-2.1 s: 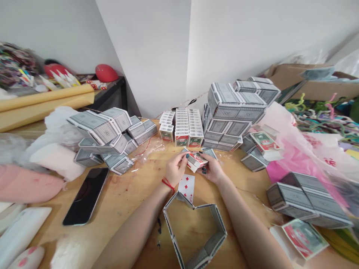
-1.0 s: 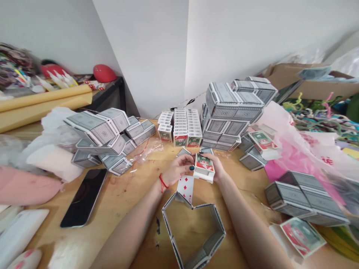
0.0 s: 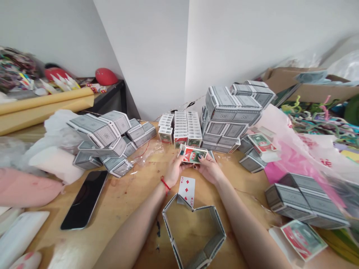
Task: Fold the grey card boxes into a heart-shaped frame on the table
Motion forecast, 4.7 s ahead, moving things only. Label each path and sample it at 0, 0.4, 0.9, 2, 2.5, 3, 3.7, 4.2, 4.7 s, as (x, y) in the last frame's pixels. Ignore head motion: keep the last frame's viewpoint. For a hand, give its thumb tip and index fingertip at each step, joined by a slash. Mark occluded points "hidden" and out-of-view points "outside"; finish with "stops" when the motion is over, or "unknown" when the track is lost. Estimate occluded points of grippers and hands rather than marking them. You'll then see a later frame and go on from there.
left hand: (184, 154)/(189, 153) (185, 158)/(189, 153) (195, 168)/(185, 148) (191, 165)/(183, 152) (186, 159)/(187, 147) (190, 162)/(189, 154) stops
right hand: (199, 158)/(199, 153) (200, 156)/(201, 153) (201, 158)/(199, 148) (198, 163)/(197, 147) (204, 158)/(204, 147) (201, 155)/(196, 156) (199, 151)/(199, 151) (195, 152)/(203, 143) (184, 162)/(190, 145)

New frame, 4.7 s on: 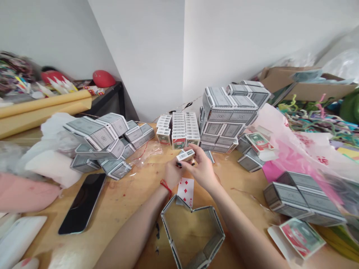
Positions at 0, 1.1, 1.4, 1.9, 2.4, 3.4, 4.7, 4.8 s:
red and green playing card box: (186, 155) (193, 155) (195, 154) (203, 150) (231, 150) (200, 154) (224, 151) (216, 152)
small bunch of playing cards: hidden hidden (193, 162) (189, 160) (192, 159) (192, 172) stops
right hand: (182, 163)/(188, 146) (196, 151)/(204, 143) (200, 148)/(207, 142) (213, 143)/(217, 140) (247, 135)/(230, 135) (208, 144)/(206, 148) (233, 136)/(219, 143) (226, 137)/(214, 145)

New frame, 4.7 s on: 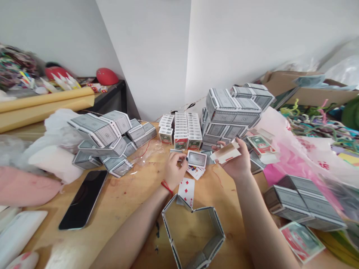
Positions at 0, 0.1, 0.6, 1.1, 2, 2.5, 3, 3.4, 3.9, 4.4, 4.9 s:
red and green playing card box: (227, 152) (218, 153) (190, 152) (151, 131) (143, 142) (144, 147) stops
joker playing card: (197, 158) (197, 158) (197, 158) (197, 158) (195, 160) (195, 158) (195, 160) (195, 158) (184, 147) (178, 143) (176, 145)
playing card with red and yellow print: hidden hidden hidden hidden hidden hidden hidden hidden (193, 160) (196, 160) (202, 149)
left hand: (185, 161)/(186, 158) (185, 162)/(184, 153) (184, 160)/(182, 156) (150, 142)/(146, 140) (140, 146)/(136, 143) (165, 151)/(167, 149) (181, 164)/(183, 160) (185, 161)/(189, 160) (175, 151)/(174, 153) (173, 148)/(172, 150) (171, 147)/(172, 146)
right hand: (236, 138)/(221, 144) (228, 139)/(217, 146) (203, 149)/(201, 150) (208, 150)/(208, 150) (199, 167)/(197, 156) (199, 165)/(198, 154) (199, 165)/(198, 155) (197, 163)/(198, 152) (198, 162)/(199, 156) (201, 163)/(203, 159) (209, 149)/(208, 150)

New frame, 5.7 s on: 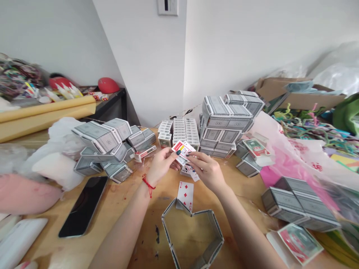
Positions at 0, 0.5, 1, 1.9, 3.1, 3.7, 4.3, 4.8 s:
joker playing card: (182, 158) (191, 155) (192, 159) (193, 159) (197, 159) stops
playing card with red and yellow print: (183, 150) (184, 159) (185, 163) (185, 163) (188, 162) stops
left hand: (179, 153)/(178, 155) (176, 158)/(177, 162) (179, 160)/(179, 164) (178, 158)/(180, 163) (178, 157)/(182, 158) (182, 161)/(185, 162) (188, 160)/(189, 161) (187, 161)/(186, 164)
right hand: (191, 164)/(186, 159) (195, 158)/(193, 153) (191, 162)/(189, 159) (190, 163)/(188, 162) (192, 163)/(189, 163) (194, 162)/(192, 165) (194, 162)/(192, 164) (192, 163)/(189, 163)

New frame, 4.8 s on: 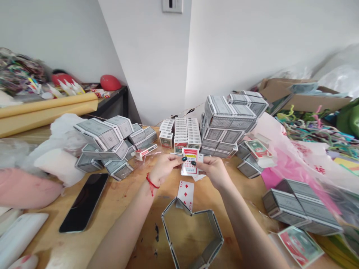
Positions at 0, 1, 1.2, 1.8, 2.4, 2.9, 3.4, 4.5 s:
joker playing card: (200, 159) (204, 156) (204, 156) (199, 161) (200, 162) (195, 162) (193, 162) hidden
left hand: (188, 160)/(187, 163) (189, 161)/(190, 161) (190, 162)/(187, 164) (182, 157)/(180, 165) (182, 158)/(184, 158) (179, 156)/(179, 161) (178, 155)/(178, 161) (192, 164)/(188, 170)
right hand: (193, 163)/(191, 162) (198, 158)/(195, 156) (197, 159)/(194, 157) (188, 164)/(190, 163) (189, 164)/(190, 163) (185, 166)/(185, 163) (189, 163)/(183, 157) (197, 161)/(193, 165)

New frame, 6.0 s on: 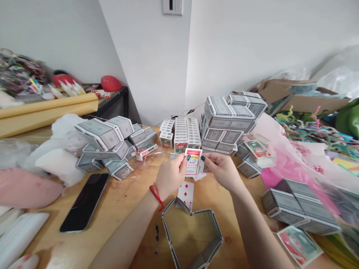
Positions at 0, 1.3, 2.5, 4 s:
left hand: (186, 160)/(183, 169) (190, 164)/(186, 176) (184, 158)/(179, 171) (190, 162)/(182, 147)
right hand: (202, 158)/(195, 157) (200, 164)/(196, 165) (196, 166)/(191, 166) (194, 167)/(189, 169)

